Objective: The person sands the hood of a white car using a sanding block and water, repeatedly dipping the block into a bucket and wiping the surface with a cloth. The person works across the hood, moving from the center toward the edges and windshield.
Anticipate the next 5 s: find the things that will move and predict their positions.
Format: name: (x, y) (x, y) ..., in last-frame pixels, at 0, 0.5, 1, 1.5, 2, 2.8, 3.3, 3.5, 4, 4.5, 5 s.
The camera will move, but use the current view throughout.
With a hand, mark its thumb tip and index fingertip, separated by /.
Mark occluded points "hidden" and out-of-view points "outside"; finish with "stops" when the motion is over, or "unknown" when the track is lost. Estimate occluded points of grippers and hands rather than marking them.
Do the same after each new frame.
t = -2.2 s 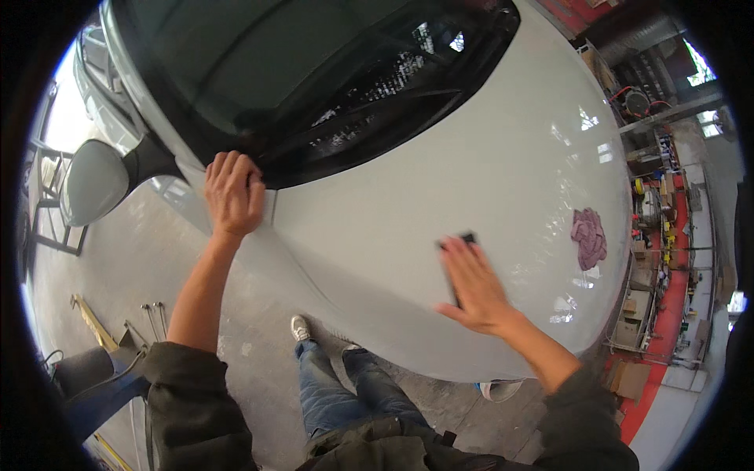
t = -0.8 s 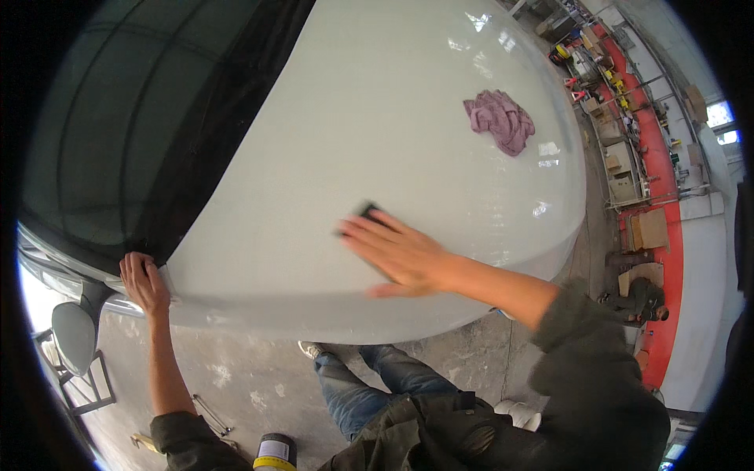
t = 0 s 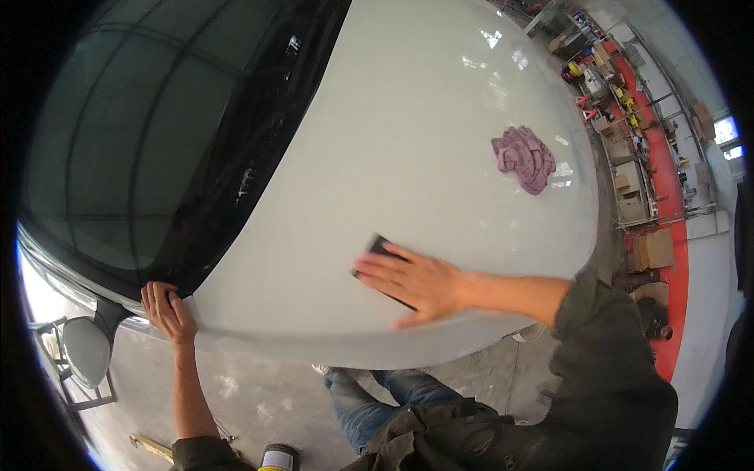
black sanding block: (388, 271) (468, 258) (372, 200) (359, 114) (448, 181) (464, 252) (466, 117) (465, 120) (556, 255) (484, 262) (543, 241)
left hand: (171, 293)/(168, 292) (165, 295)/(163, 293) (165, 292)/(163, 289) (174, 290)/(170, 289) (168, 299)/(163, 297) (173, 259)/(167, 252) (258, 281)/(242, 258) (250, 275)/(235, 252) (240, 270)/(226, 247) (224, 265)/(213, 243) (525, 167)/(529, 133)
right hand: (394, 330)/(361, 274) (450, 298)/(444, 247) (358, 247)/(347, 191) (329, 145)/(342, 101) (432, 216)/(432, 167) (431, 284)/(450, 236) (438, 141)/(447, 102) (434, 140)/(444, 99) (539, 285)/(544, 246) (479, 315)/(466, 263) (530, 276)/(531, 239)

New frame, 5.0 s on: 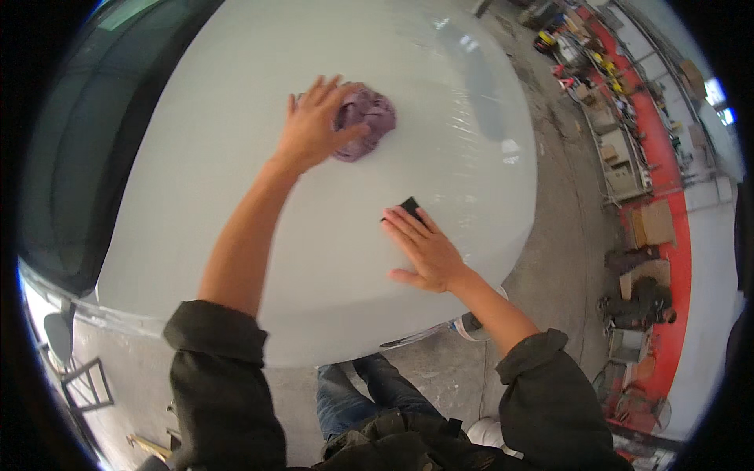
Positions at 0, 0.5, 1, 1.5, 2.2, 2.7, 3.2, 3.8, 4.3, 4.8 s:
black sanding block: (408, 223) (402, 221) (271, 187) (358, 196) (384, 171) (394, 174) (246, 169) (337, 186) (343, 155) (381, 142)
purple cloth: (358, 120) (196, 194) (172, 227) (176, 236) (166, 238) (162, 246) (162, 235) stops
left hand: (359, 129)/(355, 85) (200, 228)/(192, 192) (185, 257)/(165, 224) (192, 267)/(158, 251) (196, 265)/(160, 253) (187, 276)/(153, 261) (183, 267)/(153, 251) stops
right hand: (390, 271)/(387, 221) (383, 272)/(381, 220) (265, 245)/(243, 195) (371, 250)/(343, 215) (383, 225)/(366, 183) (392, 222)/(376, 174) (240, 192)/(229, 168) (356, 182)/(357, 160) (365, 149)/(373, 142) (391, 147)/(397, 117)

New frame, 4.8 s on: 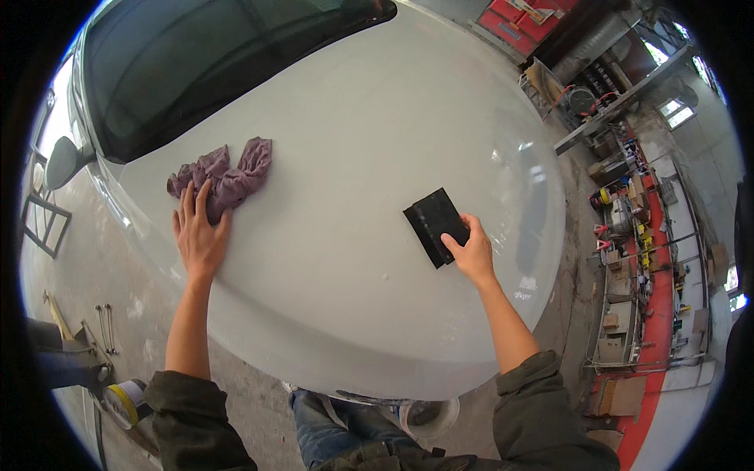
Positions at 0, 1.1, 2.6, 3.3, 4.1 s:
black sanding block: (437, 227) (404, 246) (381, 237) (395, 223) (414, 204)
right hand: (443, 236)/(460, 214) (413, 246)/(409, 231) (372, 285)/(363, 240) (378, 265)/(384, 215) (390, 240)/(403, 192)

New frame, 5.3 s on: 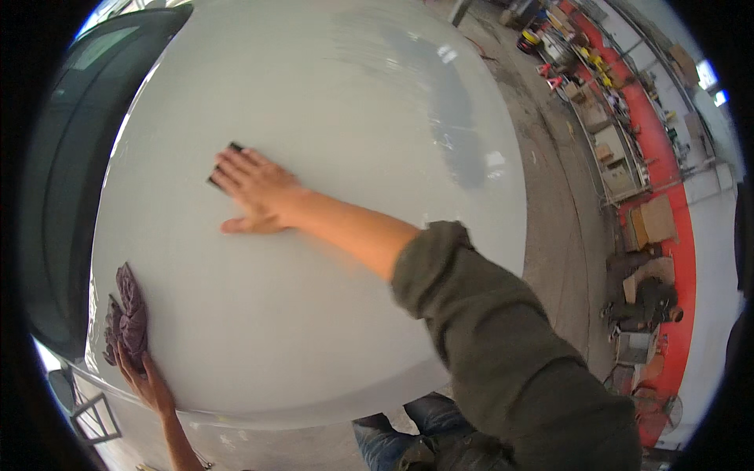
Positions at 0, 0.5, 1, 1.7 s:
black sanding block: (238, 173) (466, 169) (456, 163) (496, 154)
left hand: (140, 355)/(116, 343) (133, 343)/(109, 332) (136, 315)/(114, 295) (142, 322)/(121, 296)
right hand: (229, 224)/(225, 165) (433, 184)/(459, 155) (433, 180)/(453, 144) (474, 170)/(490, 143)

